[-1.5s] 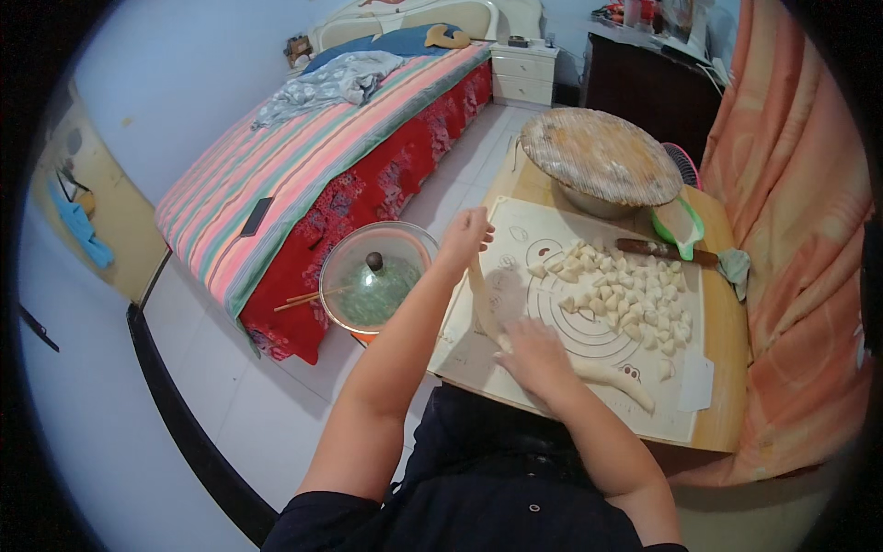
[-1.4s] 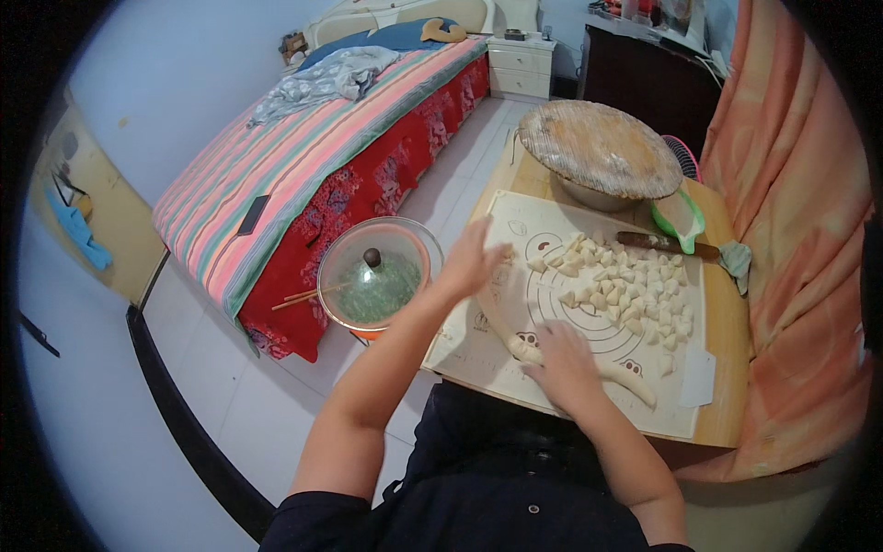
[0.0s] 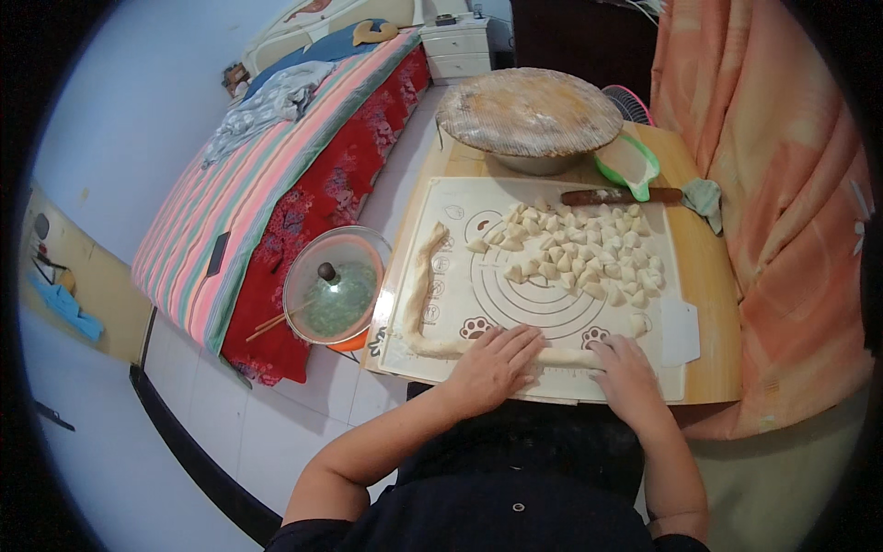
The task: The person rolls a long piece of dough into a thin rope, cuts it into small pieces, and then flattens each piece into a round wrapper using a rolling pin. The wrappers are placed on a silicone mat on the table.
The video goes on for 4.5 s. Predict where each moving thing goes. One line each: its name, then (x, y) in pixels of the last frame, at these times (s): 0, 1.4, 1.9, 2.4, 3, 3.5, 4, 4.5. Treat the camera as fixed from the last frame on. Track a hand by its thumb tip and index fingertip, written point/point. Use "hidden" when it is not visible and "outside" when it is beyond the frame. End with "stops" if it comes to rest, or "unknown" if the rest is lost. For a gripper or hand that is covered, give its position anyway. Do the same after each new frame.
long dough rope: (444, 349) (446, 346) (437, 348) (448, 352) (455, 335) (447, 340) (449, 360) (446, 351)
left hand: (528, 380)/(541, 337) (531, 288)/(527, 251) (496, 348)/(485, 307) (534, 401)/(528, 346) (540, 370)/(536, 324) (500, 380)/(509, 338) (483, 358)/(480, 317) (476, 351)/(469, 307)
right hand: (592, 377)/(593, 349) (634, 304)/(635, 271) (531, 338)/(552, 296) (531, 383)/(538, 340) (552, 371)/(560, 331) (556, 390)/(566, 345) (543, 358)/(556, 316) (551, 355)/(561, 311)

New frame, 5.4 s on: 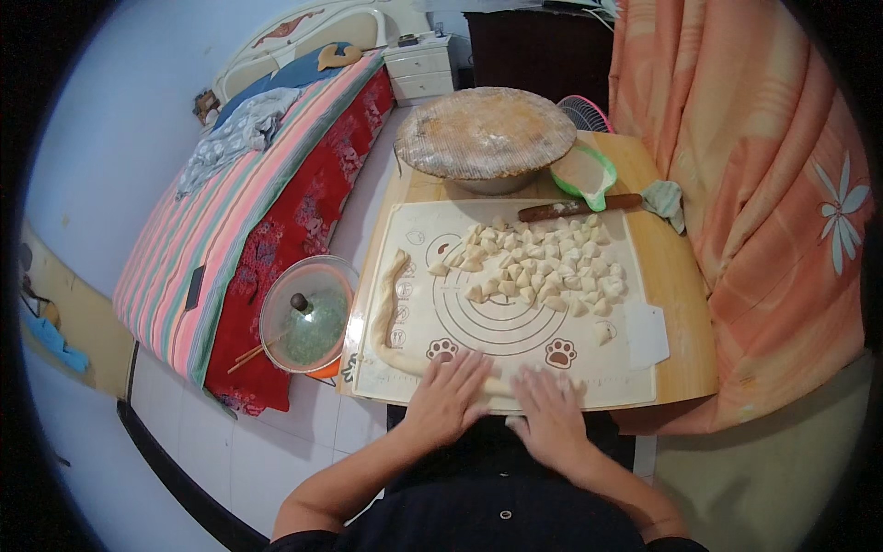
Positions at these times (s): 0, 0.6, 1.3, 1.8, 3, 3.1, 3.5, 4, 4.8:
long dough rope: (411, 364) (435, 349) (429, 350) (427, 355) (414, 359) (411, 359) (405, 357) (401, 359) (397, 357)
white plastic dough scraper: (648, 335) (648, 335) (614, 361) (597, 334) (553, 328) (546, 315) (555, 336) (548, 321) (535, 315)
left hand: (485, 403)/(483, 356) (584, 377)/(595, 355) (550, 362)/(551, 343) (551, 360)/(552, 341) (542, 349)/(539, 339) (540, 351)/(537, 340) (529, 363)/(529, 351) (520, 364)/(522, 347) (499, 359)/(497, 345)
right hand: (510, 420)/(518, 375) (637, 354)/(670, 317) (619, 373)/(626, 359) (601, 344)/(613, 340) (565, 344)/(574, 339) (556, 335)/(564, 328) (562, 350)/(577, 345) (555, 327)/(569, 324) (541, 322)/(554, 316)

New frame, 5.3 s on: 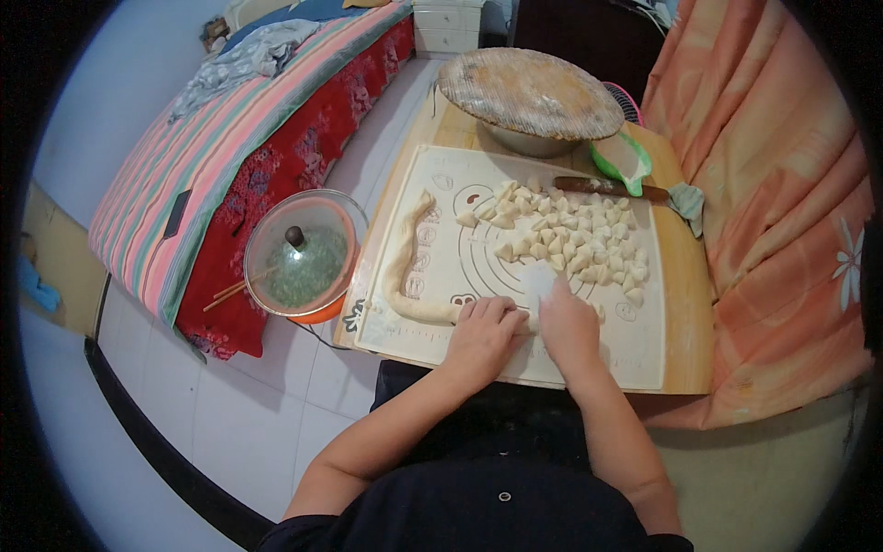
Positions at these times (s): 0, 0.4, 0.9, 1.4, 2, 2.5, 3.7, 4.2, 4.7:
long dough rope: (406, 306) (401, 303) (399, 301) (396, 302) (389, 293) (394, 291) (392, 283) (388, 284) (402, 307)
white plastic dough scraper: (539, 287) (547, 293) (525, 271) (518, 304) (513, 286) (499, 267) (471, 290) (561, 246) (664, 313)
left hand: (520, 334)/(524, 316) (513, 318)/(510, 306) (499, 324)/(497, 309) (501, 335)/(500, 321) (483, 318)/(480, 304) (461, 332)/(457, 315) (458, 322)/(451, 308) (461, 346)/(460, 334) (496, 351)/(511, 344)
right hand: (544, 299)/(555, 293) (551, 303)/(565, 299) (533, 280)/(543, 278) (522, 318)/(537, 315) (517, 296)/(533, 294) (505, 273)/(520, 268) (476, 301)/(491, 294) (564, 249)/(569, 241) (671, 316)/(672, 308)

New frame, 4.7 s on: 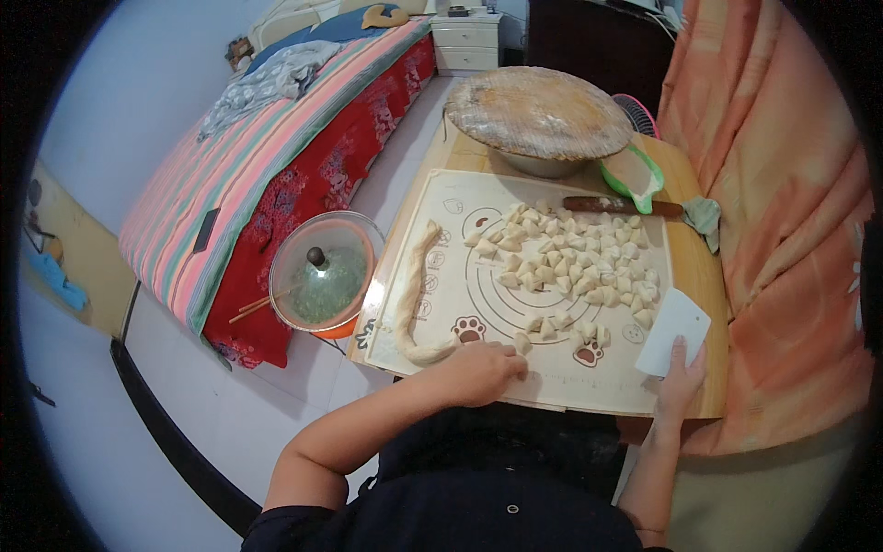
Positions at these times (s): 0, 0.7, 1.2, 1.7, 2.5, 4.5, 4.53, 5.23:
long dough rope: (404, 328) (438, 266) (438, 266) (438, 266) (438, 266) (390, 279) (385, 282) (461, 334)
white plastic dough scraper: (673, 334) (667, 358) (658, 363) (661, 355) (669, 354) (623, 350) stops
left hand: (501, 371)/(516, 365) (604, 252)/(611, 252) (620, 197)/(625, 185) (576, 210)/(581, 213) (594, 268)/(614, 247) (323, 193)/(354, 182) (324, 197)/(352, 186) (510, 335)/(499, 293)
right hand: (680, 336)/(682, 329) (666, 367)/(674, 356) (656, 374)/(662, 366) (661, 365)/(666, 356) (672, 361)/(676, 354) (450, 356)/(448, 332) (458, 357)/(457, 337) (548, 350)/(561, 311)

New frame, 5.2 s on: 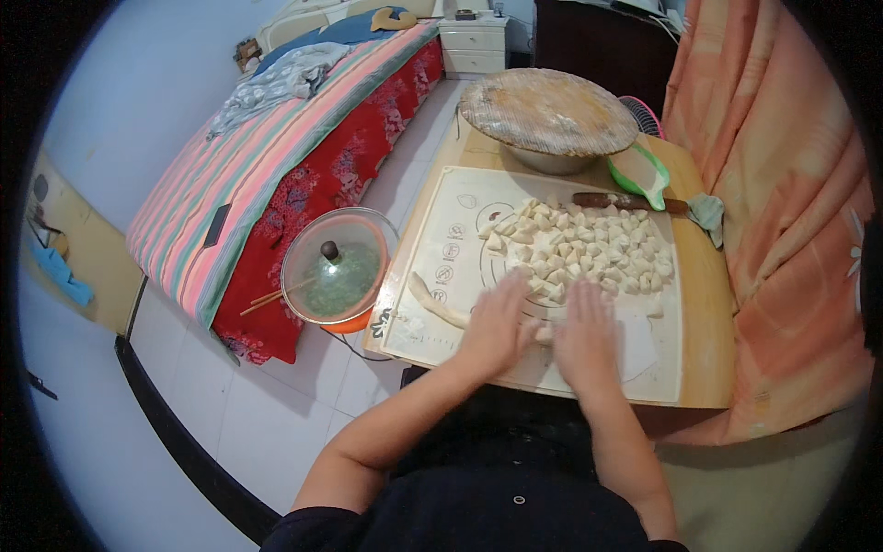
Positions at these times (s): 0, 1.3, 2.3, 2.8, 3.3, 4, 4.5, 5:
long dough rope: (476, 324) (494, 338) (536, 361) (506, 344) (480, 327) (528, 352) (527, 339) (532, 336)
left hand: (524, 326)/(514, 285) (469, 347)/(487, 318) (512, 363)/(528, 341) (480, 348)/(494, 323) (433, 320)/(438, 307) (516, 380)/(528, 332) (595, 380)/(623, 346) (615, 315)/(609, 276)
right hand: (560, 342)/(572, 303) (591, 372)/(595, 342) (566, 378)/(570, 343) (518, 359)/(521, 327) (485, 337)/(485, 319) (531, 380)/(544, 332) (616, 372)/(621, 357) (632, 316)/(603, 289)

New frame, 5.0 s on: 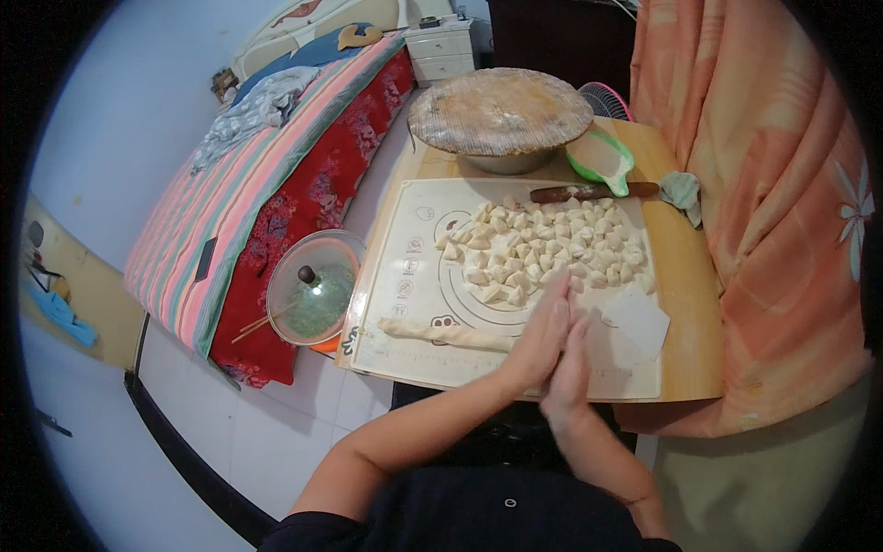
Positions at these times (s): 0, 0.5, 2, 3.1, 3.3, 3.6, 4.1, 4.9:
long dough rope: (490, 341) (496, 342) (503, 345) (488, 344) (486, 345) (484, 342) (478, 341) (465, 339)
white plastic dough scraper: (637, 319) (637, 319) (632, 333) (599, 327) (585, 313) (606, 321) (581, 315) (565, 308)
left hand: (572, 312)/(569, 272) (593, 327)/(592, 286) (589, 359)/(590, 339) (575, 348)/(574, 333) (570, 347)/(570, 333) (562, 357)/(564, 344) (558, 361)/(562, 344) (534, 348)/(535, 333)
right hand: (594, 311)/(567, 285) (612, 321)/(580, 297) (632, 337)/(645, 334) (602, 333)/(616, 330) (589, 325)/(605, 324) (604, 328)/(620, 326) (583, 328)/(596, 328) (566, 317)/(581, 315)

